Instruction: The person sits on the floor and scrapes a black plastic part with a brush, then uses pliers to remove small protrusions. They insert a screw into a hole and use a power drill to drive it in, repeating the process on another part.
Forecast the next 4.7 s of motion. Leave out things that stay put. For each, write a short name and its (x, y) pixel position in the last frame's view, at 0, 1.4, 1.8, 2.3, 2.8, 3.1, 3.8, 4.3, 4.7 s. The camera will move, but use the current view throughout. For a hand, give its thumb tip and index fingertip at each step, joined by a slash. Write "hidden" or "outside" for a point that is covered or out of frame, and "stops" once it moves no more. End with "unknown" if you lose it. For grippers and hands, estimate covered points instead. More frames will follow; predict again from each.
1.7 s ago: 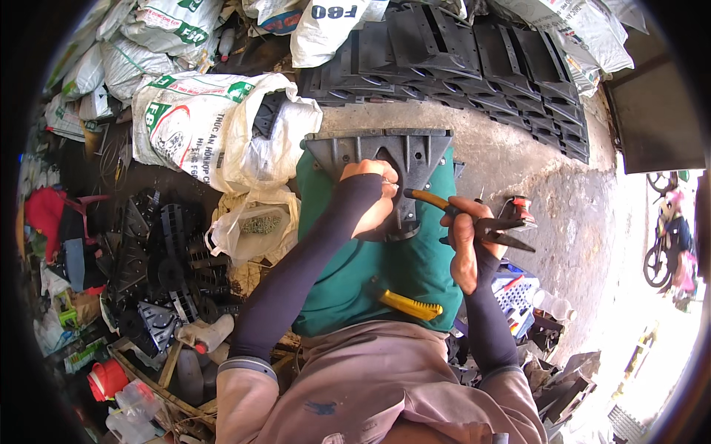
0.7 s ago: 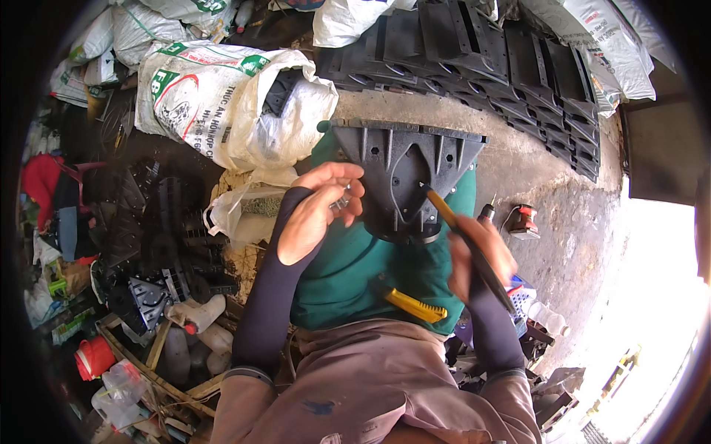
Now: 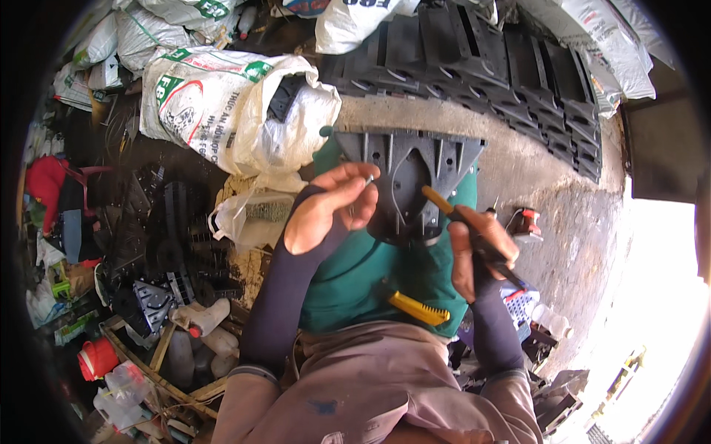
yellow-handled pliers: (480, 239) (474, 235) (472, 237) (471, 235) (469, 235) (469, 235) (471, 237) (442, 250) (445, 245)
black triangular plastic part: (409, 180) (421, 175) (423, 176) (423, 176) (419, 180) (418, 181) (413, 181) (406, 174) (407, 173)
left hand: (360, 179)/(374, 174) (389, 187)/(390, 180) (390, 186)/(392, 181) (391, 187)/(390, 184) (388, 189)/(391, 185) (389, 191)/(391, 187) (388, 192)/(396, 177) (396, 199)/(400, 182) (380, 202)/(391, 177)
right hand: (452, 220)/(460, 207) (453, 232)/(451, 218) (453, 230)/(450, 217) (453, 229)/(449, 215) (452, 227)/(446, 214) (450, 228)/(448, 215) (450, 231)/(451, 214) (419, 237)/(427, 214) (431, 238)/(436, 216)

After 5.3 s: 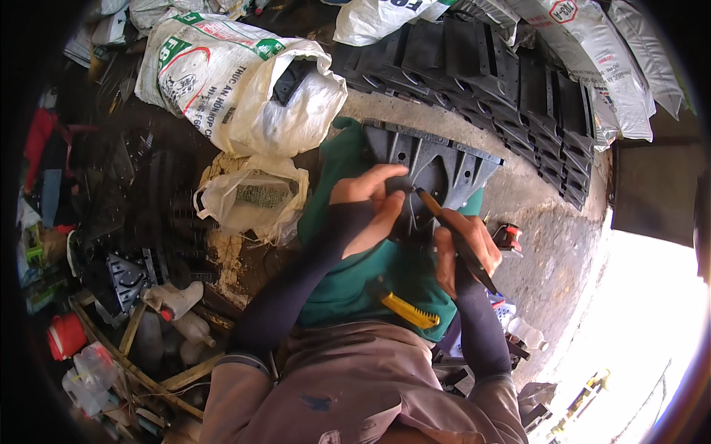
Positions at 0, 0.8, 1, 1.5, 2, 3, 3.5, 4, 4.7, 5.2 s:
yellow-handled pliers: (459, 241) (466, 231) (483, 236) (481, 223) (480, 228) (469, 233) (474, 231) (484, 231) stops
handful of small silver screws: hidden (323, 212) (340, 210) (356, 215) hidden hidden hidden hidden hidden hidden
left hand: (392, 193)/(397, 172) (319, 194)/(332, 183) (336, 199)/(344, 196) (357, 207)/(365, 200) (376, 221)/(378, 215) (383, 221)/(376, 220) (377, 218)/(376, 215) (361, 223)/(371, 207) (365, 225)/(372, 217) (374, 219)/(371, 217)
right hand: (440, 233)/(452, 212) (446, 224)/(455, 206) (455, 224)/(462, 209) (455, 218)/(457, 211) (457, 221)/(456, 212) (448, 225)/(448, 216) (458, 221)/(455, 212) (472, 222)/(461, 214) (474, 224)/(465, 216) (478, 223)/(465, 215)

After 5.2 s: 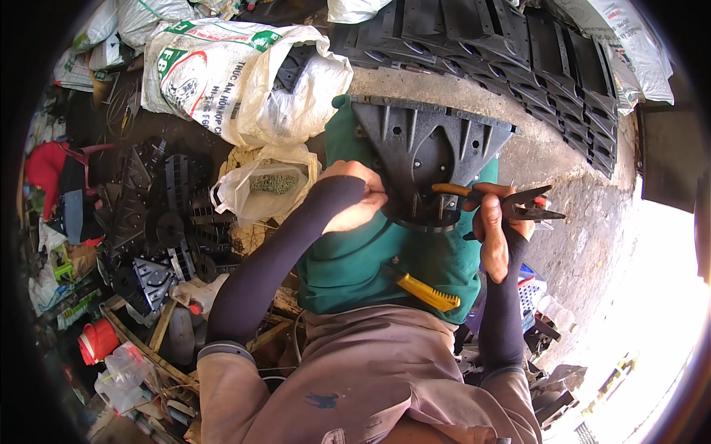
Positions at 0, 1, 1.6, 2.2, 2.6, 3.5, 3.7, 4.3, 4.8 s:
yellow-handled pliers: (502, 204) (502, 205) (502, 207) (502, 209) (494, 240) (430, 248) (485, 258) (499, 212) (500, 211)
handful of small silver screws: hidden hidden hidden hidden hidden hidden hidden (311, 205) (369, 165)
left hand: (380, 197)/(379, 195) (367, 203)/(364, 197) (386, 200)/(376, 198) (394, 202)/(381, 192) (396, 190)/(381, 207) (403, 171)/(383, 200) (352, 157)/(370, 172) (315, 170)/(329, 174) (365, 164)/(377, 160)
right hand: (490, 194)/(477, 186) (489, 196)/(476, 187) (489, 198)/(475, 188) (484, 202)/(475, 193) (477, 240)/(474, 215) (417, 241)/(424, 216) (464, 257)/(472, 223) (499, 210)/(484, 194) (499, 205)/(483, 192)

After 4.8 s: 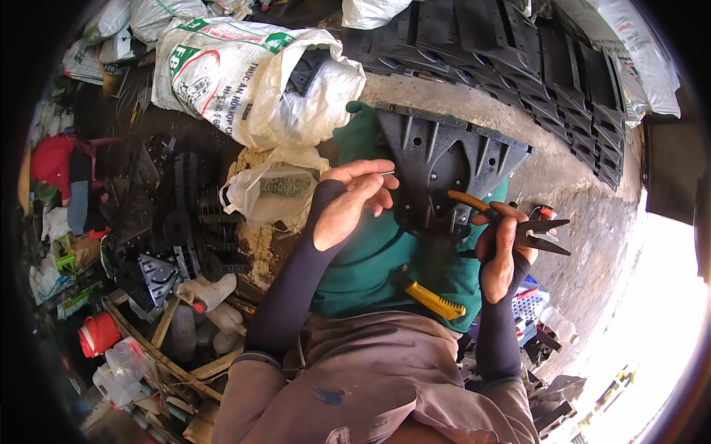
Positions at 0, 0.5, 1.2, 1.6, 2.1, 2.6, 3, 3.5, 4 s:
yellow-handled pliers: (509, 224) (512, 226) (497, 225) (471, 239) (471, 243) (436, 227) (460, 251) (429, 255) (443, 235)
handful of small silver screws: (383, 174) hidden hidden hidden hidden (322, 189) (319, 199) (349, 168) (374, 149)
left hand: (379, 174)/(391, 170) (394, 173)/(391, 165) (397, 179)/(394, 172) (394, 181)/(397, 171) (394, 180)/(397, 169) (321, 182)/(330, 162) (320, 187)/(326, 172) (342, 159)/(350, 161) (368, 149)/(373, 140)
right hand: (509, 218)/(493, 204) (514, 220)/(495, 207) (482, 224)/(476, 201) (420, 225)/(442, 195) (424, 228)/(446, 201) (414, 221)/(427, 198) (419, 225)/(430, 200) (402, 229)/(414, 206) (430, 226)/(438, 201)

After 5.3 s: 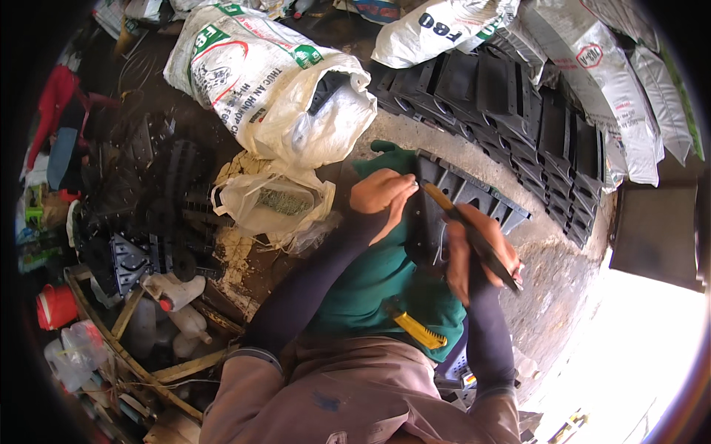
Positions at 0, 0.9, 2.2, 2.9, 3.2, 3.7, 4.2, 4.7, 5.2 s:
yellow-handled pliers: (474, 235) (456, 236) (521, 288) (512, 289) (511, 289) (512, 290) (515, 290) (541, 296) (532, 268)
black triangular plastic part: (462, 205) (461, 205) (458, 225) (464, 219) (462, 218) (462, 218) (450, 215) (451, 216) (458, 220)
left hand: (409, 187)/(413, 178) (407, 195)/(409, 174) (427, 211)/(433, 212) (483, 223)/(488, 218) (478, 223)/(486, 217) (481, 222)/(490, 216) (480, 215)/(463, 221) (486, 214)/(467, 220) (477, 199)/(480, 169)
right hand: (447, 227)/(460, 208) (432, 225)/(452, 209) (524, 280)/(507, 273) (514, 282)/(495, 276) (513, 282)/(494, 276) (511, 281)/(496, 274) (515, 282)/(497, 275) (539, 288)/(530, 275) (525, 258)/(536, 250)

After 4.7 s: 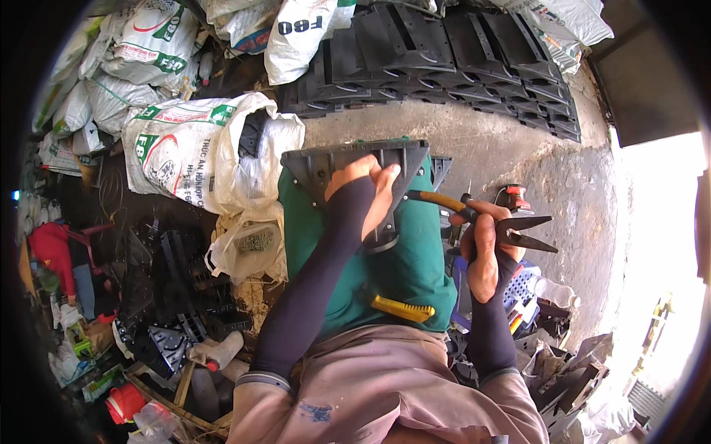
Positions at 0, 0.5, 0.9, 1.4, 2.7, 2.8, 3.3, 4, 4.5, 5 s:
yellow-handled pliers: (493, 225) (444, 201) (447, 202) (436, 197) (466, 172) (463, 176) (444, 184) (447, 190) stops
left hand: (392, 168)/(376, 185) (367, 162)/(349, 133) (367, 161)/(352, 136) (366, 162)/(352, 134) (280, 242)/(277, 242) (274, 243)/(271, 245) (276, 206)/(280, 188) (312, 182)/(315, 175) (315, 180)/(316, 175) (320, 182)/(307, 173)
right hand: (481, 217)/(469, 206) (431, 194)/(435, 180) (426, 199)/(432, 184) (417, 189)/(423, 172) (452, 164)/(451, 159) (442, 165)/(443, 158) (417, 175)/(425, 163) (422, 182)/(427, 168) stops

